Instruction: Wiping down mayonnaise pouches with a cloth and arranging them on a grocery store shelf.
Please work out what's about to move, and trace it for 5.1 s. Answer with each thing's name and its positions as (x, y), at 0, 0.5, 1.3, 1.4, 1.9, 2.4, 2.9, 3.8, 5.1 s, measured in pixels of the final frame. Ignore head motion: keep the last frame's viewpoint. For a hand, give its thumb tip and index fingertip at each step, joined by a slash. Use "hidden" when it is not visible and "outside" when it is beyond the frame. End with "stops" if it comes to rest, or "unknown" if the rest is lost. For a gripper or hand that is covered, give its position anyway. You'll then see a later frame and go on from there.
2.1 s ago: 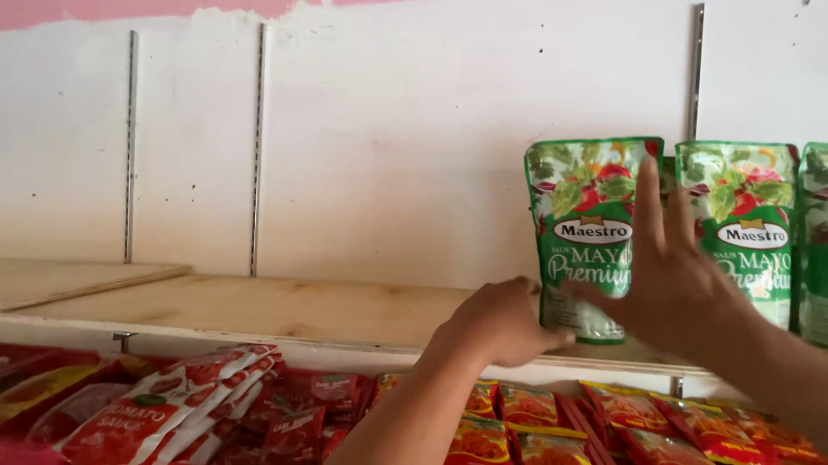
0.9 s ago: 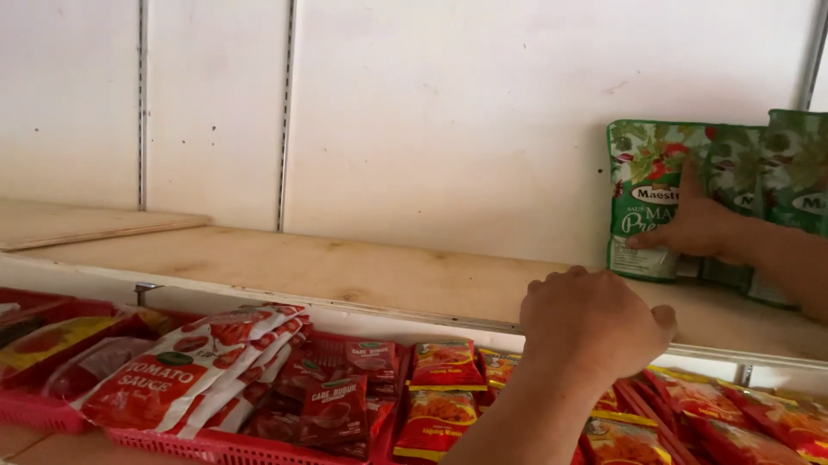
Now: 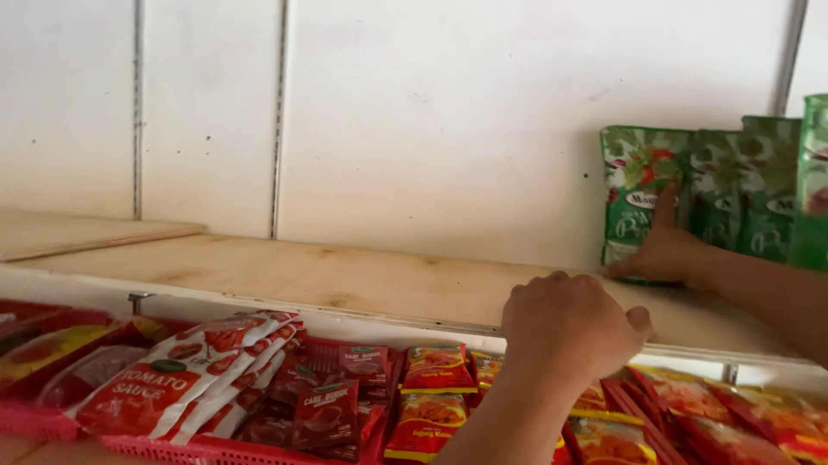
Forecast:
green Maestro mayonnaise pouch: (644, 204) (644, 198) (639, 194) (644, 187) (796, 207) hidden hidden hidden hidden
left hand: (640, 316)/(583, 311) (642, 312)/(583, 310) (642, 314)/(584, 310) (646, 313)/(590, 309) (668, 326)/(632, 325) outside outside outside outside
right hand: (616, 257)/(686, 173) (606, 252)/(703, 181) (606, 268)/(662, 223) (608, 271)/(648, 248) (751, 449)/(743, 337) outside outside outside outside

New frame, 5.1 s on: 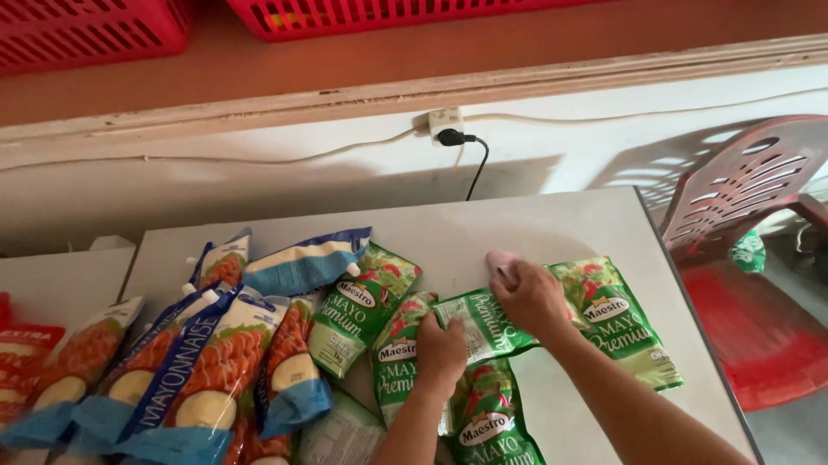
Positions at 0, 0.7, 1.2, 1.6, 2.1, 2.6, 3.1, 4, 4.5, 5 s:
green Maestro mayonnaise pouch: (492, 320) (484, 314) (490, 320) (496, 319) (512, 304) (503, 309) (496, 320) (502, 311) (501, 303) (509, 306)
pink wiping cloth: (502, 267) (516, 274) (561, 240) (597, 245) (465, 328) (461, 372) (521, 300) (579, 258) (503, 266) (524, 293)
left hand: (456, 316)/(449, 316) (434, 308)/(445, 320) (442, 317)/(451, 328) (441, 317)/(457, 327) (440, 331)/(452, 317) (445, 324)/(455, 311) (458, 323)/(463, 317) (458, 322)/(468, 326) (450, 325)/(454, 317) (480, 337)/(469, 311)
right hand: (494, 280)/(513, 259) (515, 291)/(519, 279) (529, 275)/(539, 256) (568, 278)/(578, 258) (479, 310)/(476, 294) (457, 345)/(441, 315) (522, 279)/(528, 262) (544, 298)/(541, 266) (521, 302)/(514, 274) (522, 352)/(538, 307)

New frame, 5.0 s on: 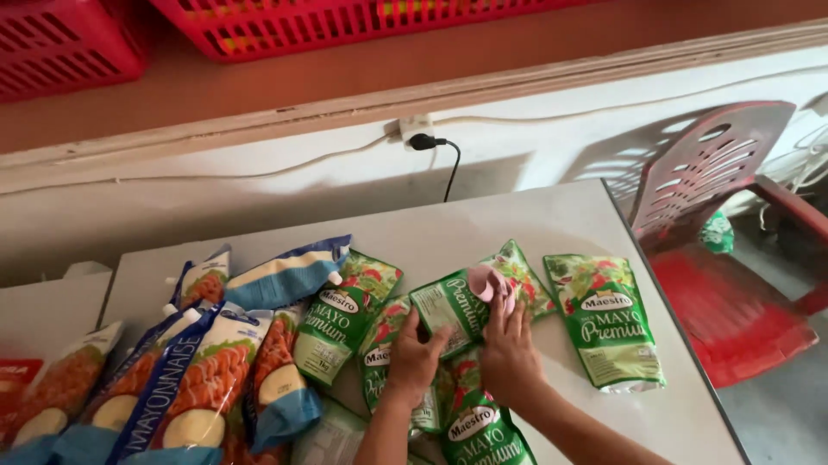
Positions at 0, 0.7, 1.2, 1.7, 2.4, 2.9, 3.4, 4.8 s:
green Maestro mayonnaise pouch: (479, 300) (475, 313) (452, 303) (445, 313) (446, 324) (464, 342) (497, 362) outside
pink wiping cloth: (492, 287) (501, 304) (459, 272) (489, 238) (424, 307) (498, 417) (553, 436) outside
left hand: (450, 330)/(440, 307) (459, 342)/(417, 298) (404, 341)/(394, 337) (402, 351)/(410, 351) (379, 347)/(386, 353) (418, 370)/(418, 398) (426, 375)/(430, 374) unknown
right hand: (493, 343)/(506, 299) (512, 358)/(511, 325) (451, 329)/(440, 296) (476, 282)/(465, 257) (438, 353)/(428, 323) (499, 338)/(480, 364) (515, 342)/(510, 357) unknown

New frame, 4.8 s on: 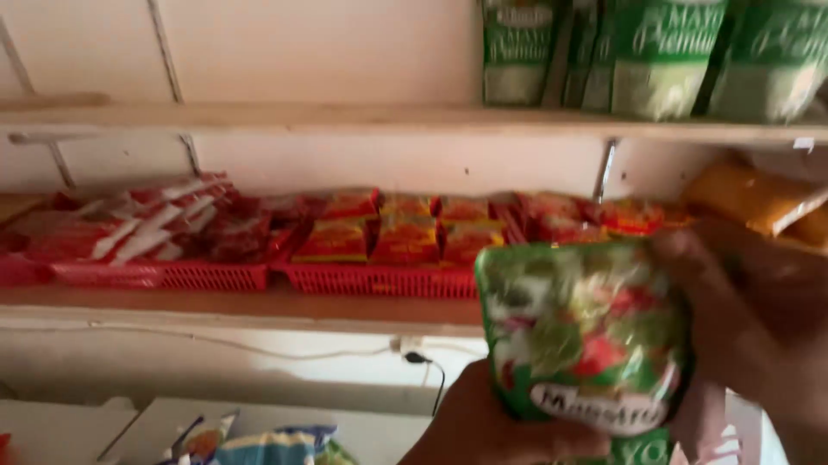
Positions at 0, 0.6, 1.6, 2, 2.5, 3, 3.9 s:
green Maestro mayonnaise pouch: (589, 381) outside (519, 49) (510, 60) (514, 56) (532, 52) (534, 53)
pink wiping cloth: (699, 416) outside (684, 193) (671, 198) (669, 195) (666, 189) (656, 194)
right hand: (675, 244)/(642, 251) outside (582, 130)/(594, 135) (583, 131)/(590, 132) (587, 121)/(597, 126) stops

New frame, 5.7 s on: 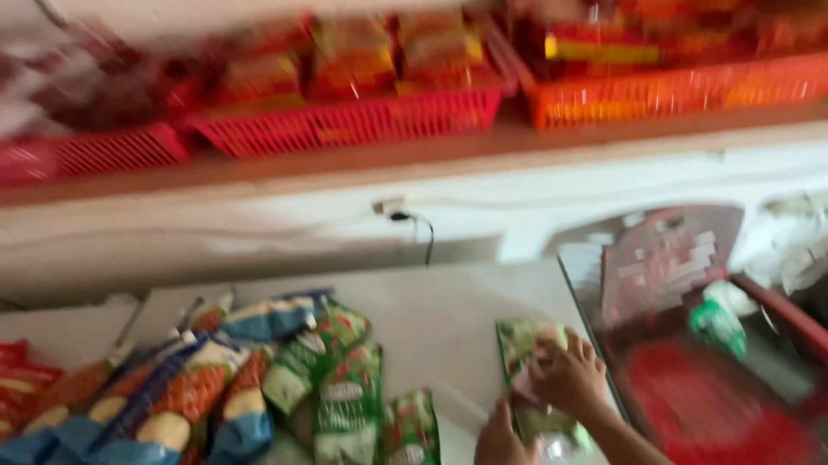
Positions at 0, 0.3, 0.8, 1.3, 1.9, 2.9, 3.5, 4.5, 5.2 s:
green Maestro mayonnaise pouch: (543, 385) (527, 392) (507, 403) (519, 388) (518, 381) (515, 383) (503, 392) (518, 385) (515, 397)
pink wiping cloth: (528, 380) (524, 409) hidden hidden (489, 362) hidden hidden hidden (513, 334)
left hand: outside/(514, 436) (467, 401)/(476, 390) (465, 387)/(454, 398) (450, 385)/(456, 391) (447, 386)/(464, 389) (451, 367)/(457, 376) (437, 378)/(452, 379) (478, 441)/(488, 432) (470, 403)/(460, 422)
right hand: (535, 364)/(542, 344) (534, 382)/(543, 369) (511, 372)/(518, 352) (464, 400)/(454, 383) (485, 398)/(473, 392) (466, 406)/(455, 391) (482, 390)/(467, 378) (592, 343)/(590, 332) (517, 368)/(516, 344)

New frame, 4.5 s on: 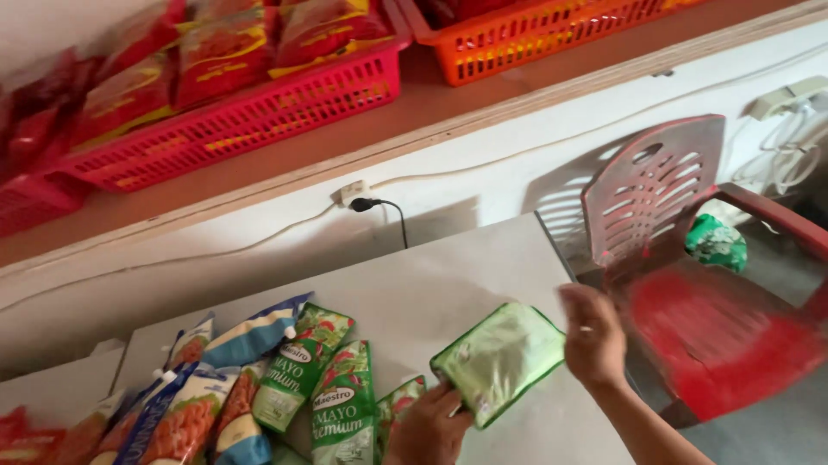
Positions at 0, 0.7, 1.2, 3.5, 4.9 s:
green Maestro mayonnaise pouch: (499, 362) (506, 372) (500, 370) hidden outside
pink wiping cloth: hidden (495, 309) (529, 316) hidden hidden
left hand: (466, 427)/(475, 416) (460, 387)/(455, 407) (457, 387)/(447, 420) unknown
right hand: (569, 305)/(566, 293) (505, 342)/(499, 318) (533, 352)/(518, 327) unknown

